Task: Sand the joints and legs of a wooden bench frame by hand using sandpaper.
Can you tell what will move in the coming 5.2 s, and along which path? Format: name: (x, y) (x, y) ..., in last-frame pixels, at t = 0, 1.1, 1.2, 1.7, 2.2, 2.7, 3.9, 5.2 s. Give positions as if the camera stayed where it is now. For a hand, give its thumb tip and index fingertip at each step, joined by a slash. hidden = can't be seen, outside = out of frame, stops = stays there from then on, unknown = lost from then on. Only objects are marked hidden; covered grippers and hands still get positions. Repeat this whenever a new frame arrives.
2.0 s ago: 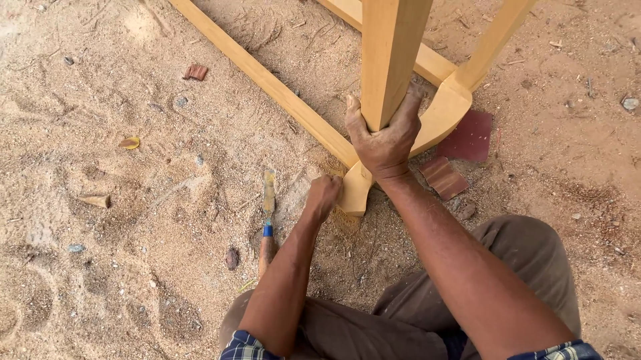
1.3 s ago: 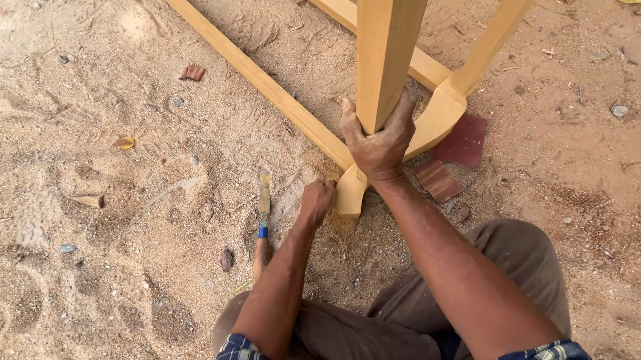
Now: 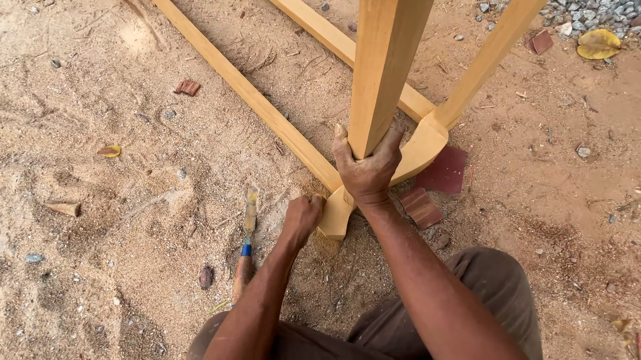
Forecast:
left hand: (317, 197)/(319, 214) (317, 202)/(317, 220) (319, 200)/(321, 218) (318, 202)/(319, 219) (321, 196)/(322, 215) (322, 193)/(324, 213) (323, 196)/(325, 213) (330, 188)/(328, 205)

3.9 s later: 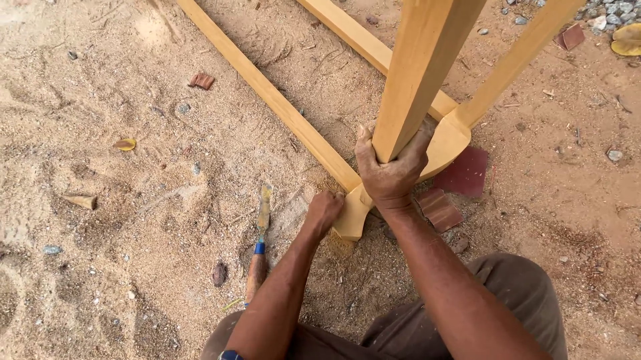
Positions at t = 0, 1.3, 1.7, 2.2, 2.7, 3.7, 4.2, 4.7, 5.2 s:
left hand: (337, 195)/(339, 212) (345, 186)/(342, 204) (344, 183)/(340, 198) (343, 184)/(338, 201) (345, 187)/(340, 204) (343, 187)/(339, 205) (345, 195)/(339, 210) (343, 193)/(340, 205) (344, 188)/(342, 202)

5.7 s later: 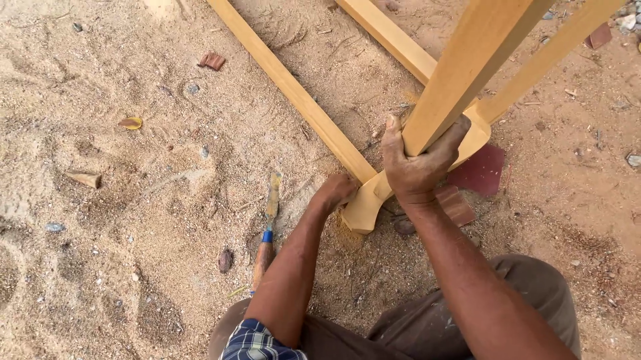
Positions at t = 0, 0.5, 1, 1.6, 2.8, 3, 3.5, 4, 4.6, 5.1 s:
right hand: (392, 121)/(438, 109) (396, 126)/(440, 111) (404, 133)/(452, 110) (408, 135)/(463, 112) (406, 124)/(477, 110) (405, 121)/(472, 111) (410, 121)/(476, 116) (408, 122)/(475, 113) (412, 123)/(479, 112) (400, 126)/(461, 98)

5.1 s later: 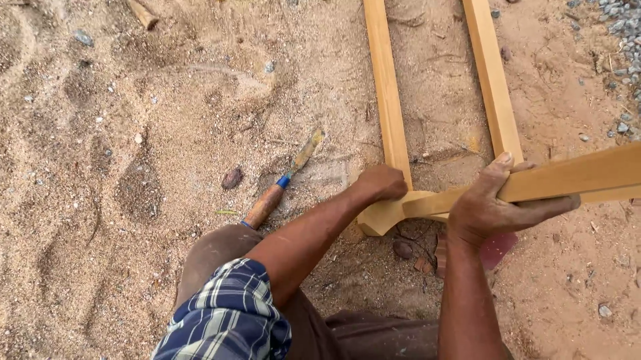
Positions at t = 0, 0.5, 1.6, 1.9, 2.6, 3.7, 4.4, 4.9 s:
small reddish folded sandpaper piece: hidden hidden hidden hidden (391, 211) (392, 338) (433, 322) (446, 316)
left hand: (399, 193)/(390, 202) (396, 193)/(390, 200) (393, 195)/(387, 207) (391, 192)/(383, 205) (394, 190)/(385, 204) (388, 332)/(379, 321) (380, 304)/(378, 299) (414, 248)/(401, 206)
right hand: (506, 170)/(574, 181) (507, 171)/(576, 199) (506, 176)/(576, 202) (505, 175)/(573, 199) (500, 173)/(568, 190) (426, 356)/(409, 337) (442, 332)/(439, 308) (456, 323)/(454, 306)

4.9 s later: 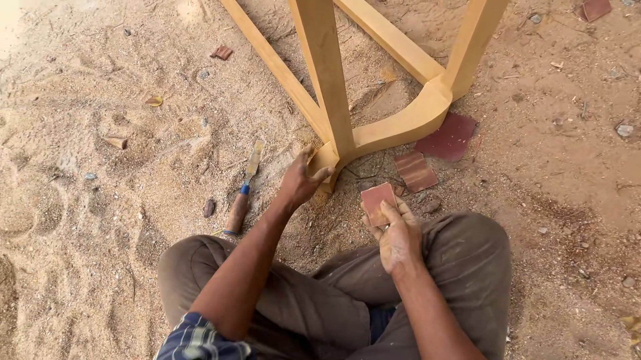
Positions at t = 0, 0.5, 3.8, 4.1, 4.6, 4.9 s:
small reddish folded sandpaper piece: (379, 203) (367, 205) (270, 134) outside outside outside
left hand: (332, 169)/(310, 147) (322, 150)/(324, 160) (293, 142)/(275, 117) (161, 4)/outside outside outside
right hand: (385, 203)/(384, 193) (371, 204)/(371, 197) unknown

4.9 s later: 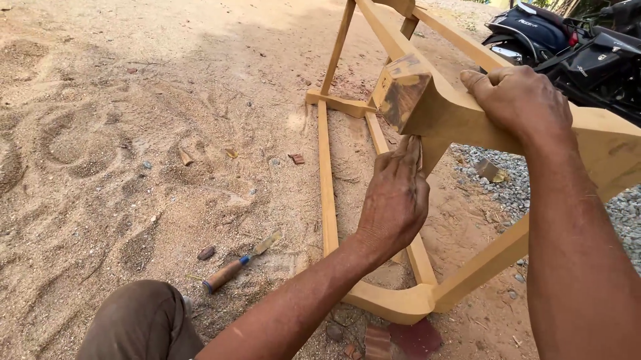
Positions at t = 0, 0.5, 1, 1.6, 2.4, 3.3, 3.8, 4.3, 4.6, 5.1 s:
small reddish folded sandpaper piece: (417, 150) (406, 141) (402, 141) (412, 143) (410, 137) (414, 142) (413, 140) (415, 144) (417, 144) (411, 139)
left hand: (419, 179)/(411, 139) (409, 171)/(412, 144) (413, 174)/(411, 150) (405, 180)/(410, 143) (408, 170)/(412, 153) (411, 180)/(414, 144) (412, 167)/(413, 151) (417, 182)/(414, 141) (413, 181)/(413, 146) (412, 170)/(413, 152)
right hand: (464, 79)/(484, 85) (464, 73)/(479, 95) (472, 73)/(499, 89) (473, 75)/(489, 94) (477, 79)/(501, 95) (478, 79)/(503, 95) (482, 79)/(502, 96) stops

